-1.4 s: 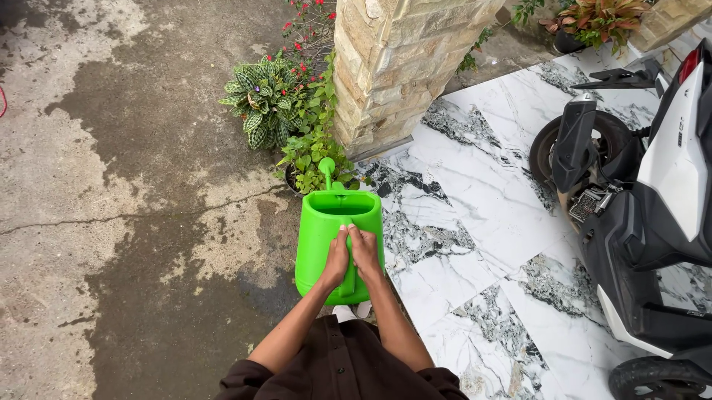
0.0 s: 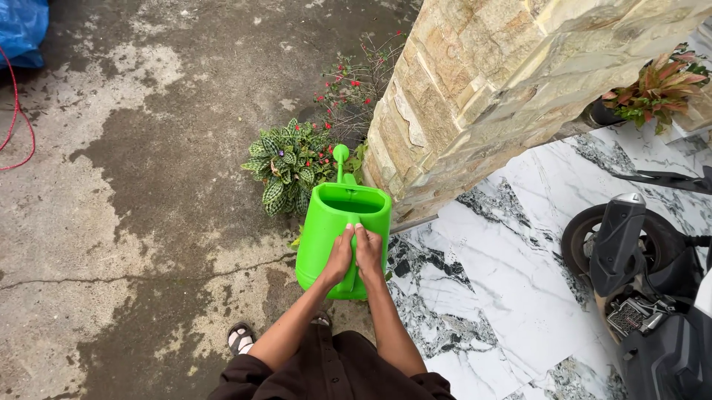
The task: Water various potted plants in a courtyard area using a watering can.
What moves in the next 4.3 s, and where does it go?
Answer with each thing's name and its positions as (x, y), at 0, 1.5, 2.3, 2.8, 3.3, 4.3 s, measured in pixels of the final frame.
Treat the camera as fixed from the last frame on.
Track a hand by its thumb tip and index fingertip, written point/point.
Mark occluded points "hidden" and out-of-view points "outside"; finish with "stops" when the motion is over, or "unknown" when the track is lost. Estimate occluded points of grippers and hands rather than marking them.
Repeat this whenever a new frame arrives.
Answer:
green plastic watering can: (344, 234) (371, 348) outside (585, 325) (642, 259) (650, 139)
left hand: (348, 224)/(363, 235) (396, 369)/(399, 388) outside (598, 322)/(596, 336) (655, 257)/(641, 268) (666, 128)/(666, 139)
right hand: (359, 224)/(352, 236) (403, 367)/(387, 369) outside (609, 331)/(590, 331) (661, 263)/(644, 265) (661, 133)/(653, 144)

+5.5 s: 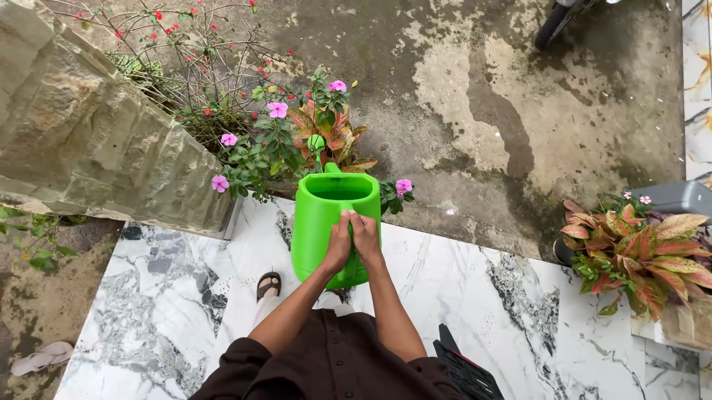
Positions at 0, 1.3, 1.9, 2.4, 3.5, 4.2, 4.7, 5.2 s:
green plastic watering can: (336, 224) (288, 295) (334, 290) (315, 286) (314, 285) (301, 298) (313, 293) (353, 239)
left hand: (343, 212)/(357, 222) (293, 284)/(312, 297) (337, 277)/(354, 291) (316, 276)/(336, 285) (321, 271)/(341, 280) (305, 283)/(323, 302) (321, 279)/(336, 297) (357, 226)/(371, 236)
right hand: (353, 210)/(346, 224) (307, 281)/(298, 293) (349, 276)/(339, 286) (327, 270)/(321, 286) (334, 268)/(327, 283) (320, 283)/(313, 300) (335, 281)/(325, 293) (369, 225)/(362, 241)

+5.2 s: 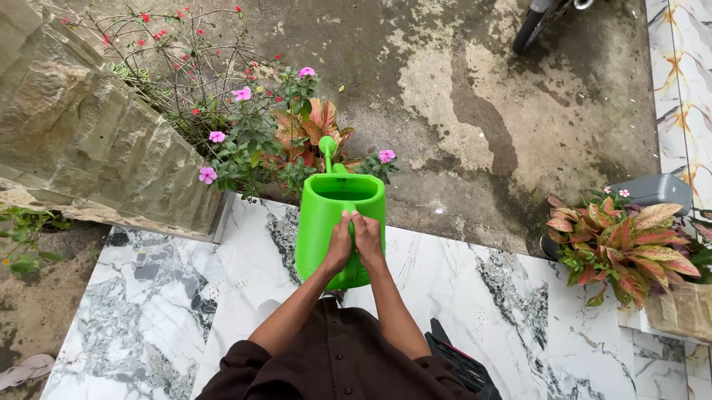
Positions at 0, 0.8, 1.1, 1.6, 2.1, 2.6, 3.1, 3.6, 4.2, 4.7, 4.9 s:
green plastic watering can: (340, 226) (317, 175) (297, 171) (298, 245) (268, 314) (206, 322) (171, 351) outside outside outside outside
left hand: (344, 213)/(358, 222) (322, 161)/(335, 176) (308, 158)/(322, 175) (305, 236)/(319, 253) (274, 301)/(292, 317) (210, 310)/(234, 320) (168, 338)/(197, 348) outside outside outside outside
right hand: (356, 211)/(349, 227) (332, 160)/(323, 174) (318, 158)/(309, 172) (317, 236)/(308, 251) (286, 300)/(278, 317) (225, 304)/(224, 325) (180, 334)/(182, 356) outside outside outside outside

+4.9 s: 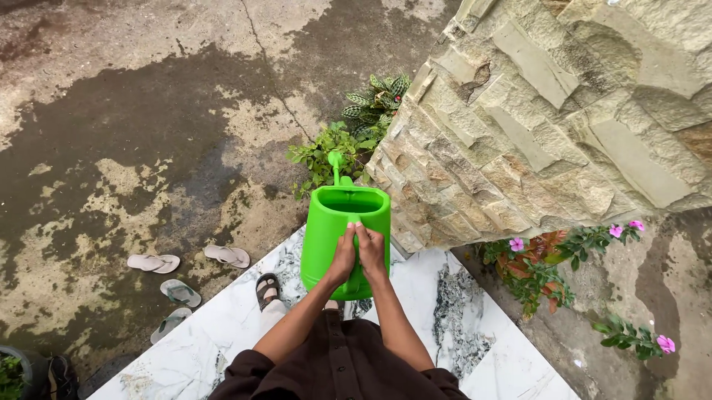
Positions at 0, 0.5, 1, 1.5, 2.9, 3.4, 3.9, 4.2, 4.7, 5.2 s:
green plastic watering can: (346, 237) (312, 224) (288, 218) (293, 229) (301, 237) (305, 229) (318, 236) (321, 245) (325, 269) (331, 274)
left hand: (349, 223)/(364, 239) (317, 209)/(331, 228) (300, 201)/(312, 224) (305, 208)/(320, 230) (310, 217)/(325, 238) (315, 208)/(330, 228) (330, 218)/(341, 240) (331, 225)/(344, 246) (335, 250)/(351, 266) (340, 256)/(355, 274)
right hand: (359, 222)/(352, 237) (327, 210)/(316, 219) (308, 204)/(297, 213) (314, 210)/(305, 224) (320, 219)/(310, 231) (325, 209)/(314, 219) (339, 220)/(327, 231) (340, 226)/(330, 240) (345, 249)/(337, 263) (351, 256)/(342, 268)

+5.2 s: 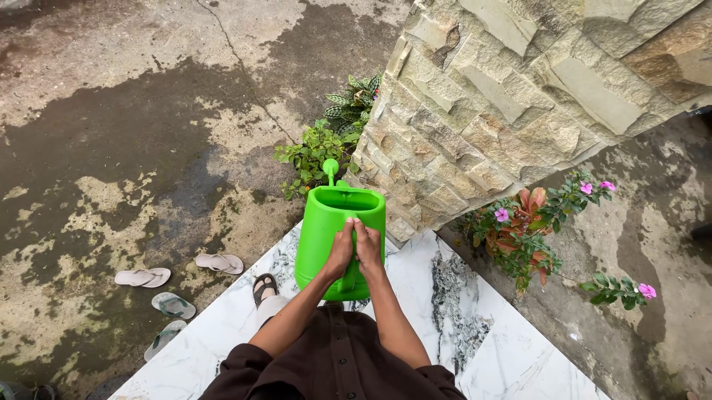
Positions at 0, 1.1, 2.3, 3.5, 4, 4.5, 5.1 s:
green plastic watering can: (340, 237) (297, 208) (288, 229) outside outside outside outside
left hand: (348, 218)/(363, 236) (305, 194)/(319, 214) (298, 213)/(315, 227) outside outside outside outside
right hand: (358, 218)/(350, 231) (315, 195)/(305, 208) (305, 210)/(298, 224) outside outside outside outside

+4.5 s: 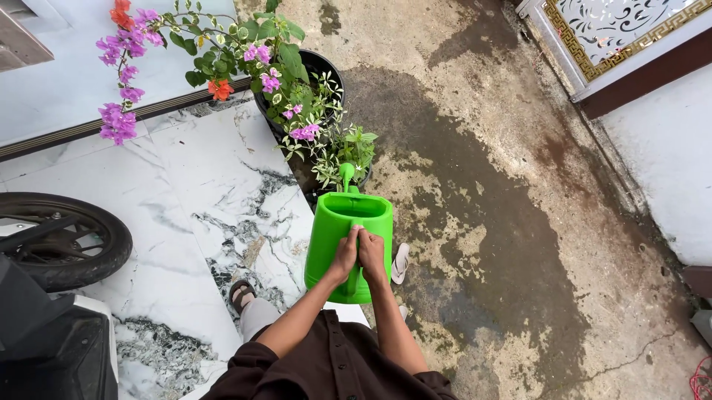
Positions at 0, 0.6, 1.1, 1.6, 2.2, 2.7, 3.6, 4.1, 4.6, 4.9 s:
green plastic watering can: (348, 242) (313, 201) (274, 211) (211, 173) (228, 115) (228, 128) (164, 141) (178, 139) (167, 141) (161, 139)
left hand: (355, 225)/(368, 238) (327, 189)/(343, 201) (279, 190)/(300, 201) (223, 162)/(241, 180) (235, 102)/(256, 112) (234, 114)/(251, 129) (177, 124)/(192, 147) (187, 121)/(205, 141) (173, 124)/(194, 144) (164, 122)/(187, 146)
right hand: (361, 226)/(356, 243) (336, 189)/(325, 204) (289, 190)/(281, 208) (236, 163)/(226, 181) (248, 103)/(242, 122) (245, 117)/(236, 132) (193, 131)/(179, 142) (202, 126)/(188, 141) (191, 130)/(175, 142) (185, 129)/(170, 141)

